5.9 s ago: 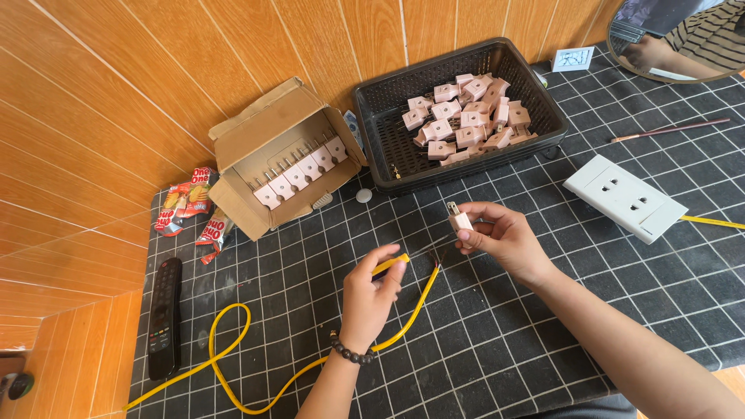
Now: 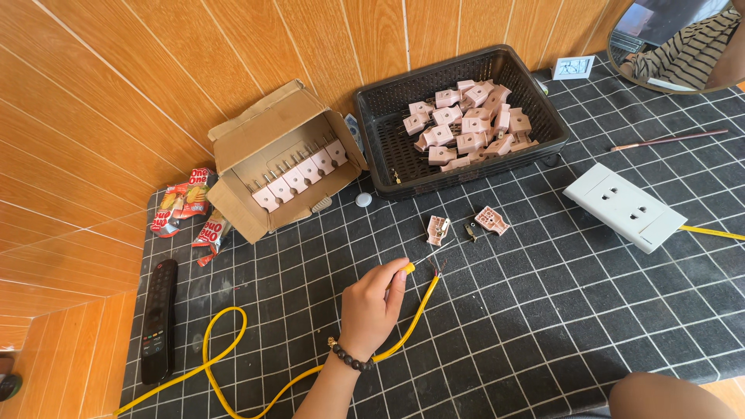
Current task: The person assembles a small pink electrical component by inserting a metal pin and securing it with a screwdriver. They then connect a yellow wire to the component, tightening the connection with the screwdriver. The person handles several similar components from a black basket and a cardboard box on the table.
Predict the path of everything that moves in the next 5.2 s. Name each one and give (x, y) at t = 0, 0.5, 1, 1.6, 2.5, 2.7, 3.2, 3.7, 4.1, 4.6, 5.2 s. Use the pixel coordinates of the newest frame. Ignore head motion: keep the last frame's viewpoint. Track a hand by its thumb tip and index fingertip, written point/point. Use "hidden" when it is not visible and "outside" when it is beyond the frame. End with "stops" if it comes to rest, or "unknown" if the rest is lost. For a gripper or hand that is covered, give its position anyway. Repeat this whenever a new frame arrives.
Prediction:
pink plug shell half: (491, 220) (491, 220) (491, 220) (494, 217) (487, 219) (481, 216) (479, 209) stops
metal plug pin: (470, 233) (470, 233) (470, 233) (470, 233) (470, 233) (470, 233) (469, 224) (468, 216) (466, 211) (481, 223) (479, 203)

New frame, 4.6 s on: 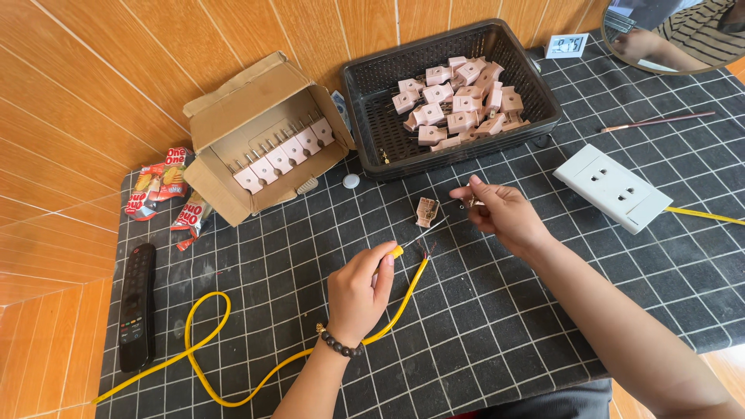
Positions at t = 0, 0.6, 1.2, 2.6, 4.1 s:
metal plug pin: (473, 203) (471, 182) (463, 195) (446, 206) (445, 211)
right hand: (475, 176)/(456, 193) (470, 179)/(453, 182) (465, 194)/(458, 187) (455, 209)/(443, 207) (456, 211)/(445, 208)

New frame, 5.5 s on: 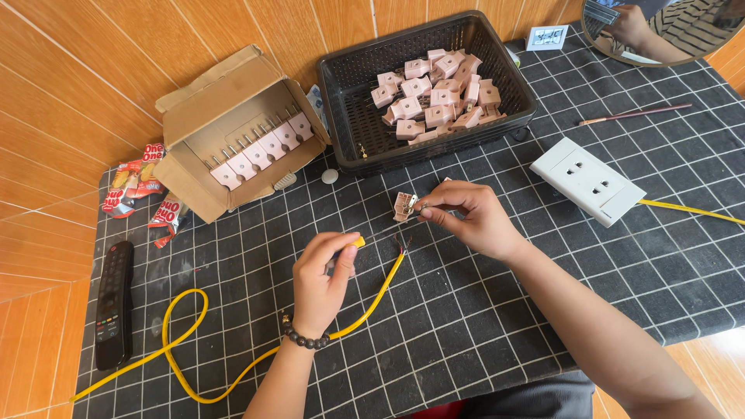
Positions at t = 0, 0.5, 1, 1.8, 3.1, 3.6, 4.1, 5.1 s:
yellow-handled screwdriver: (359, 242) (358, 241) (356, 246) (355, 240) (325, 243) stops
left hand: (349, 247)/(356, 234) (348, 244)/(356, 233) (349, 246)/(355, 236) (346, 237)/(352, 231) (329, 246)/(330, 242) (395, 287)/(399, 269) (390, 278)/(395, 268) (412, 293)/(399, 282)
right hand: (423, 211)/(416, 208) (423, 210)/(417, 206) (421, 211)/(415, 207) (420, 210)/(416, 207) (427, 199)/(421, 194) (428, 206)/(422, 200) (428, 208)/(419, 201) (418, 228)/(410, 219)

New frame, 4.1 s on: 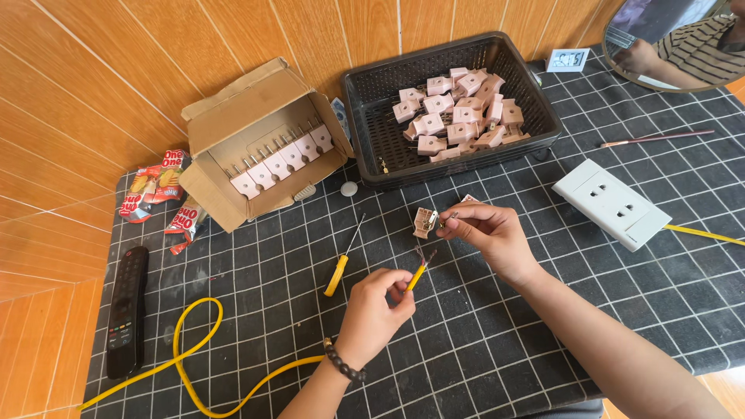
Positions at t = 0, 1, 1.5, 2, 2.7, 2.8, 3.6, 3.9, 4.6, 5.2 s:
metal plug pin: (442, 222) (437, 237) (435, 239) (429, 253) (427, 259) (426, 259) (431, 257) (431, 256) (430, 255) (439, 234)
left hand: (409, 294)/(414, 284) (430, 310)/(417, 298) (419, 297)/(418, 291) (420, 290)/(430, 294) (417, 286)/(427, 289) (417, 286)/(428, 290) (418, 286)/(429, 291) (418, 286)/(429, 292) (415, 284)/(421, 287) (349, 275)/(343, 250)
right hand: (450, 224)/(442, 217) (441, 244)/(433, 235) (440, 244)/(432, 235) (436, 256)/(425, 247) (431, 258)/(420, 255) (432, 258)/(421, 255) (432, 257)/(422, 253) (432, 258)/(424, 252) (428, 256)/(419, 250) (440, 234)/(433, 226)

